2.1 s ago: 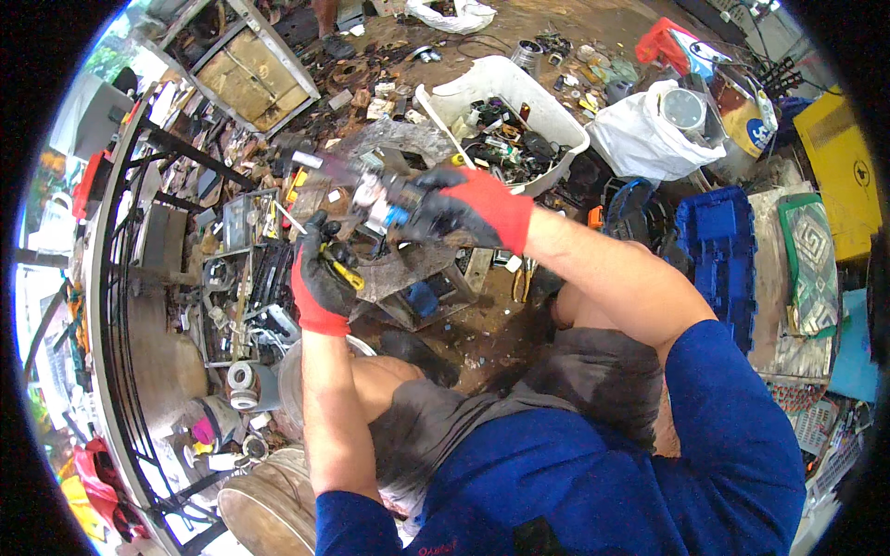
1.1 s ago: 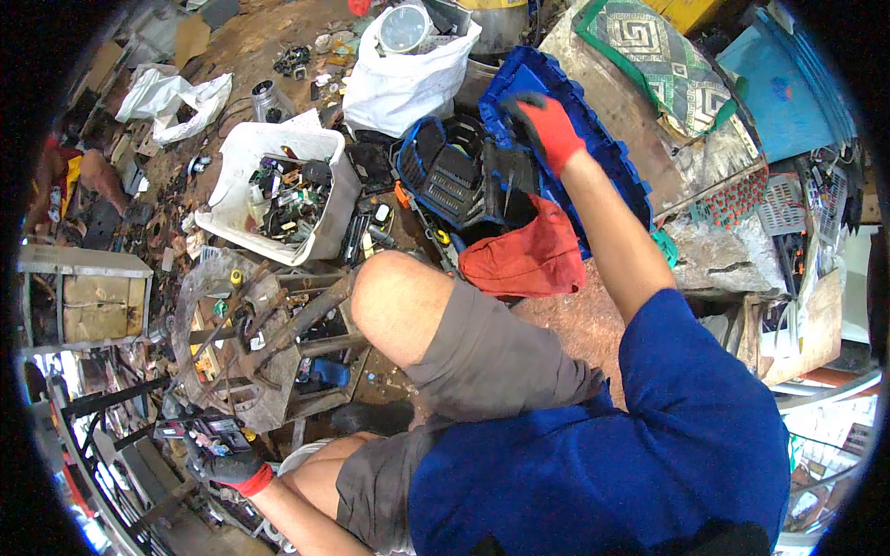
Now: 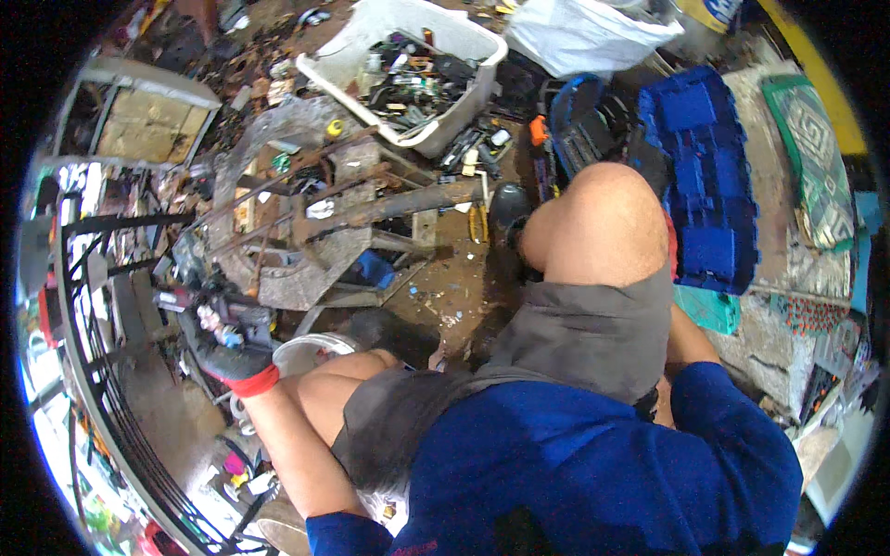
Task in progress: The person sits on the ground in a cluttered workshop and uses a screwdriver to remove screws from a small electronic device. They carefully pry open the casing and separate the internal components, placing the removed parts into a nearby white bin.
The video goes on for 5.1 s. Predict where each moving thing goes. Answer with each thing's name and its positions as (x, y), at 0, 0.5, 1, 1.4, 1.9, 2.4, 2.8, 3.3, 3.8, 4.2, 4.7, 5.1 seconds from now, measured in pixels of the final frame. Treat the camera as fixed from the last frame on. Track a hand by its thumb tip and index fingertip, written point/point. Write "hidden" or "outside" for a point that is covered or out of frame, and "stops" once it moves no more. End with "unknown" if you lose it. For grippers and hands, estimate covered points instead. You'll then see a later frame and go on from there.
black and maroon electronic assembly: (216, 316) (205, 326) (205, 345) (191, 346) (199, 353) (195, 335) (203, 292) (210, 296) (219, 288) (212, 298) (209, 322) (186, 372)
yellow and black screwdriver: hidden hidden hidden (237, 341) (233, 344) (230, 332) (233, 300) (237, 302) (247, 297) (243, 304) (240, 324) (218, 367)
left hand: (192, 312)/(194, 284) (166, 339)/(177, 290) (173, 354)/(179, 322) (170, 374)/(167, 334) (211, 338)/(193, 325) (212, 312)/(196, 304) (226, 285)/(210, 264) (230, 283)/(214, 267) (231, 273)/(216, 255) (226, 280)/(211, 262) (225, 303)/(209, 287) (167, 382)/(167, 339)
right hand: (600, 220)/(606, 201) (615, 206)/(620, 187) (613, 200)/(615, 181) (627, 208)/(628, 190) (625, 218)/(625, 200) (600, 236)/(611, 205) (612, 232)/(617, 203) (630, 211)/(642, 186) (607, 292)/(622, 259) (622, 232)/(645, 210) (577, 121)/(584, 97) (609, 170)/(612, 152)

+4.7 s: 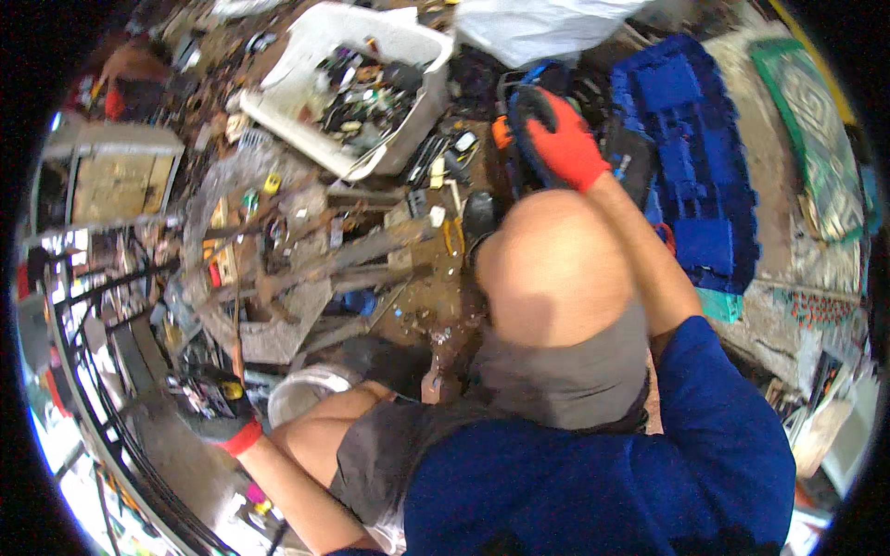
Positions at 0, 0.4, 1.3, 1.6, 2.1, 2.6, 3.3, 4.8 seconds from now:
black and maroon electronic assembly: (203, 395) (194, 442) (188, 466) (175, 441) (169, 422) (173, 416) (172, 424) (210, 374)
yellow and black screwdriver: (231, 391) (221, 432) (215, 464) (199, 442) (195, 434) (197, 430) (199, 440) hidden
left hand: (214, 374)/(195, 364) (179, 454)/(170, 416) (180, 454)/(173, 435) (201, 405)/(198, 388) (206, 376)/(208, 357) (196, 383)/(200, 366) (188, 394)/(192, 374) (238, 378)/(212, 359)
right hand: (528, 120)/(533, 90) (579, 161)/(579, 140) (393, 327)/(390, 304) unknown

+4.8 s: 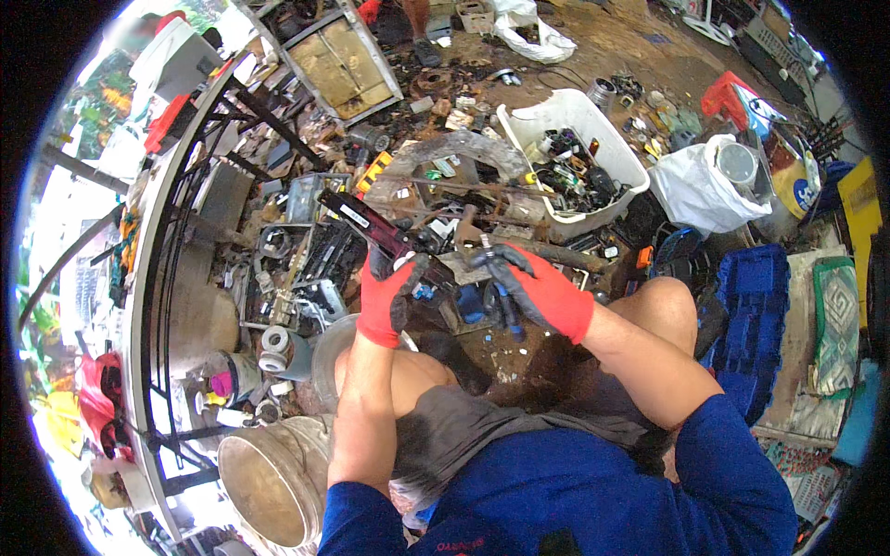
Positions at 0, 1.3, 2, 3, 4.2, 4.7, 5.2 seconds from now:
black and maroon electronic assembly: (387, 236) (416, 240) (419, 248) (426, 250) (422, 244) (422, 247) (420, 269)
blue and black bit screwdriver: (502, 292) (472, 279) (491, 295) (489, 280) (494, 269) (495, 266) (501, 264)
left hand: (411, 258)/(398, 229) (443, 278)/(433, 253) (436, 281)/(429, 263) (412, 252)/(435, 260) (417, 254)/(431, 259) (419, 264)/(428, 258) (408, 249)/(436, 248)
right hand: (499, 267)/(487, 252) (494, 297)/(470, 285) (490, 305)/(490, 278) (498, 282)/(507, 275) (499, 281)/(505, 253) (509, 282)/(505, 240) (510, 282)/(510, 244)

